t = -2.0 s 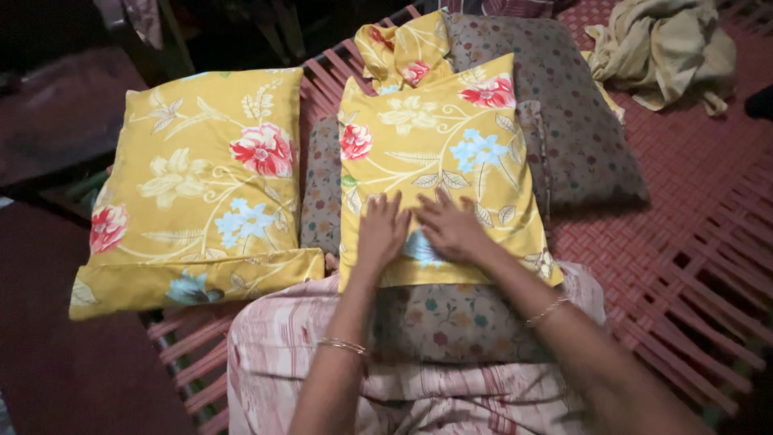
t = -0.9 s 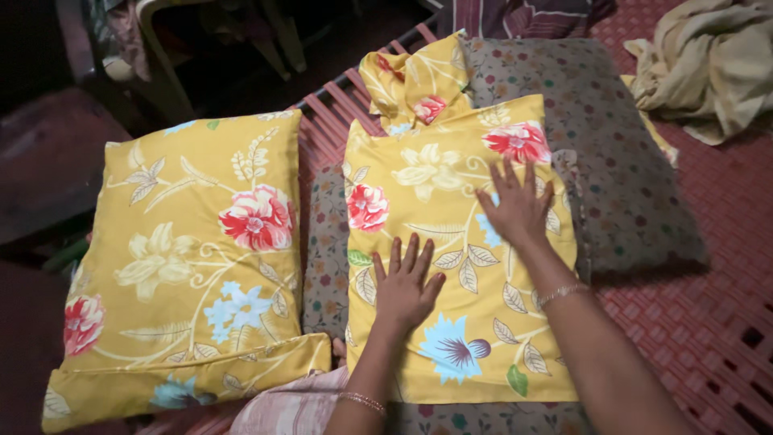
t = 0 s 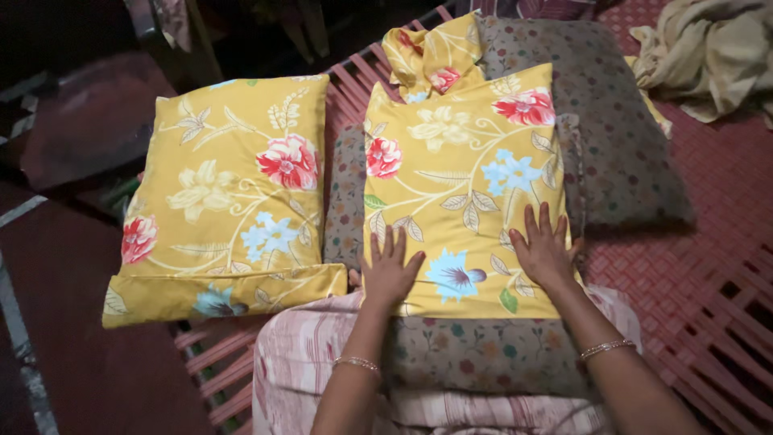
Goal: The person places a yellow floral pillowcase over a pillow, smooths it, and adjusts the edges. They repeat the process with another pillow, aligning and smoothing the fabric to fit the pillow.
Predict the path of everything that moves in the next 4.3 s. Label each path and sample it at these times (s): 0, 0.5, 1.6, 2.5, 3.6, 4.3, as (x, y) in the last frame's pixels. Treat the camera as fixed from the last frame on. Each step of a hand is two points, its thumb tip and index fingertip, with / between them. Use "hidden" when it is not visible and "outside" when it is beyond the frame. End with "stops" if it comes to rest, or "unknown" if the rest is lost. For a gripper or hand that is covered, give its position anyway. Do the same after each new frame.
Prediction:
left hand: (423, 256)/(400, 229) (393, 279)/(365, 267) (435, 169)/(421, 145) (433, 146)/(406, 127) (402, 164)/(380, 143) (452, 205)/(443, 179)
right hand: (511, 235)/(529, 208) (526, 265)/(545, 271) (445, 161)/(454, 133) (449, 133)/(475, 117) (491, 152)/(509, 127) (454, 198)/(467, 171)

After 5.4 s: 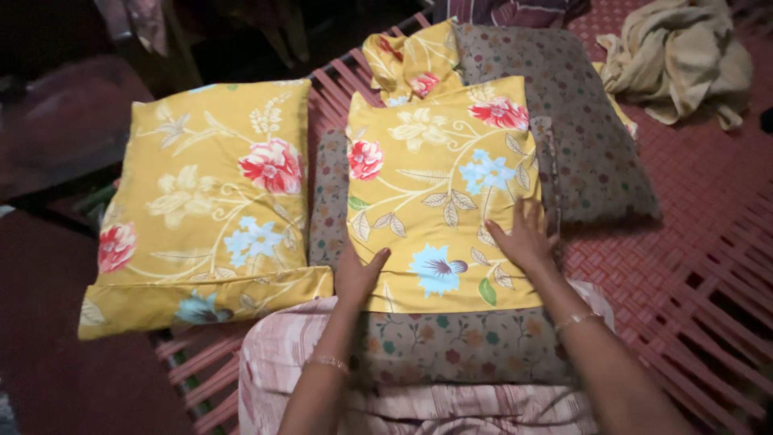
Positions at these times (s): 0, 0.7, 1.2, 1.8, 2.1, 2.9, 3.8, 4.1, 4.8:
yellow floral pillowcase: (442, 199) (379, 187) (438, 163) (460, 173) (462, 166) (466, 211) (458, 219) stops
grey flower-print pillow: (457, 343) (393, 299) (462, 312) (485, 309) (478, 298) hidden hidden hidden hidden
left hand: (389, 254)/(352, 239) (320, 188)/(318, 182) (548, 254)/(553, 214) (414, 299)/(387, 236) (385, 278)/(382, 264) (379, 253)/(368, 250) (378, 253)/(358, 234) (434, 283)/(424, 249) (444, 331)/(434, 310)
right hand: (488, 225)/(522, 198) (443, 178)/(459, 165) (486, 247)/(473, 238) (554, 247)/(557, 229) (572, 246)/(568, 227) (555, 249)/(562, 227) (505, 223)/(509, 193) (443, 291)/(437, 263) (463, 174)/(470, 161)

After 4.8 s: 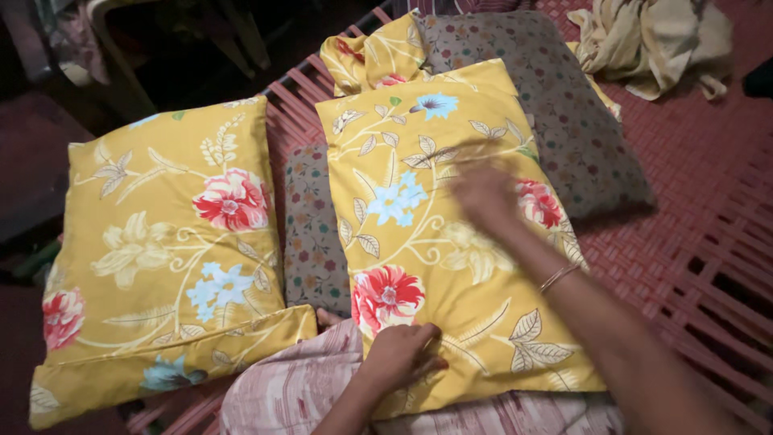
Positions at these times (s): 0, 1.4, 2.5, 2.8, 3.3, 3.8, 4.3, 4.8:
yellow floral pillowcase: (449, 236) (438, 211) stops
left hand: (442, 367)/(429, 343) (410, 132)/(395, 111) (374, 135)/(344, 124) (389, 144)/(370, 125) (419, 161)/(392, 140) (361, 190)/(337, 174) (407, 205)/(398, 183) (413, 218)/(366, 193)
right hand: (449, 183)/(455, 167) (416, 128)/(431, 104) (469, 109)/(496, 93) (449, 131)/(476, 104) (463, 148)/(483, 121) (503, 172)/(525, 157) (407, 208)/(407, 177) (467, 191)/(497, 164)

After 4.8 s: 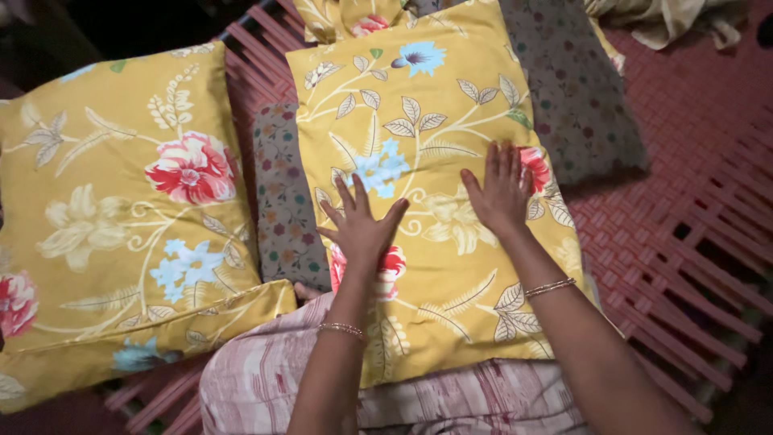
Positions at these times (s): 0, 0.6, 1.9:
left hand: (406, 205)/(354, 176) (428, 271)/(409, 235) (402, 187)/(384, 157)
right hand: (463, 171)/(496, 140) (453, 236)/(476, 199) (402, 182)/(406, 146)

